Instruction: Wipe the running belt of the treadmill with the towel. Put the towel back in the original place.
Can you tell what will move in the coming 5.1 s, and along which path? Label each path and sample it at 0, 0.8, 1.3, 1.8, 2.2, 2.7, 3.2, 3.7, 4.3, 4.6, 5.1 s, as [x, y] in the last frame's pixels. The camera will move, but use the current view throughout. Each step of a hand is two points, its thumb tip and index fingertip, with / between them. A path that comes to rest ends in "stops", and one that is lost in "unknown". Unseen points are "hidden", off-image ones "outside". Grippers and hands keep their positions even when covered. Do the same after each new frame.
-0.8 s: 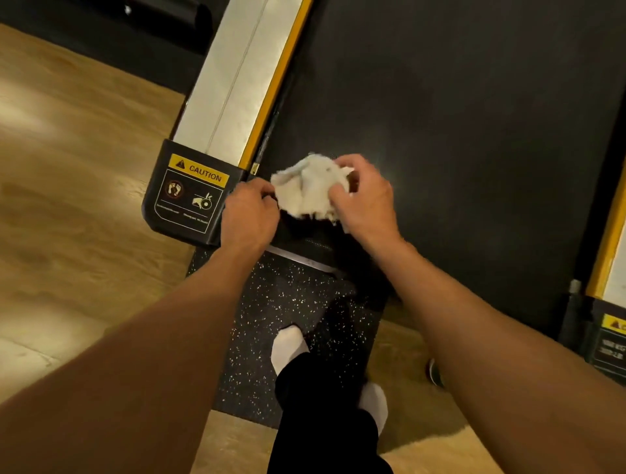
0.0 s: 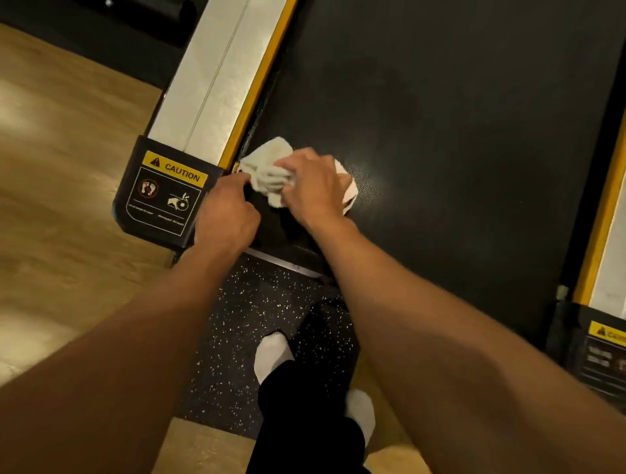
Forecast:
white towel: [289, 173] [456, 282] [537, 284] [437, 267] [476, 275] [393, 450] hidden hidden hidden hidden hidden
left hand: [242, 200]/[248, 175] [386, 283]/[388, 250] [394, 288]/[389, 260] [383, 278]/[387, 251] [376, 275]/[378, 247] [441, 339]/[352, 317] unknown
right hand: [285, 184]/[267, 164] [477, 293]/[476, 269] [555, 282]/[568, 265] [412, 265]/[423, 247] [468, 270]/[481, 255] [391, 394]/[401, 374] unknown

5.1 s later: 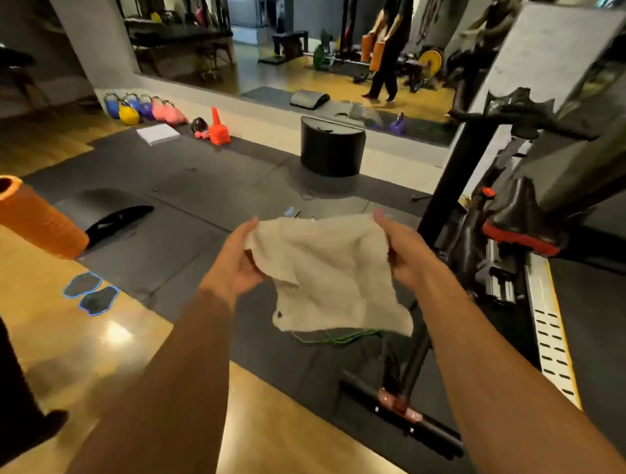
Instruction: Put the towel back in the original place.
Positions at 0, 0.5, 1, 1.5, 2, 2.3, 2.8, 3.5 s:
white towel: [329, 274] [306, 192] [282, 140] [290, 96] [307, 83] [309, 83] [310, 84] [324, 117]
left hand: [262, 220]/[283, 233] [273, 164]/[285, 174] [268, 129]/[265, 130] [272, 77]/[269, 83] [291, 76]/[292, 75] [296, 78]/[296, 82] [314, 78]/[313, 81] [321, 112]/[322, 112]
right hand: [368, 219]/[357, 231] [329, 165]/[327, 165] [311, 121]/[312, 114] [318, 85]/[315, 79] [326, 80]/[328, 84] [328, 72]/[328, 75] [311, 80]/[309, 79] [328, 115]/[330, 117]

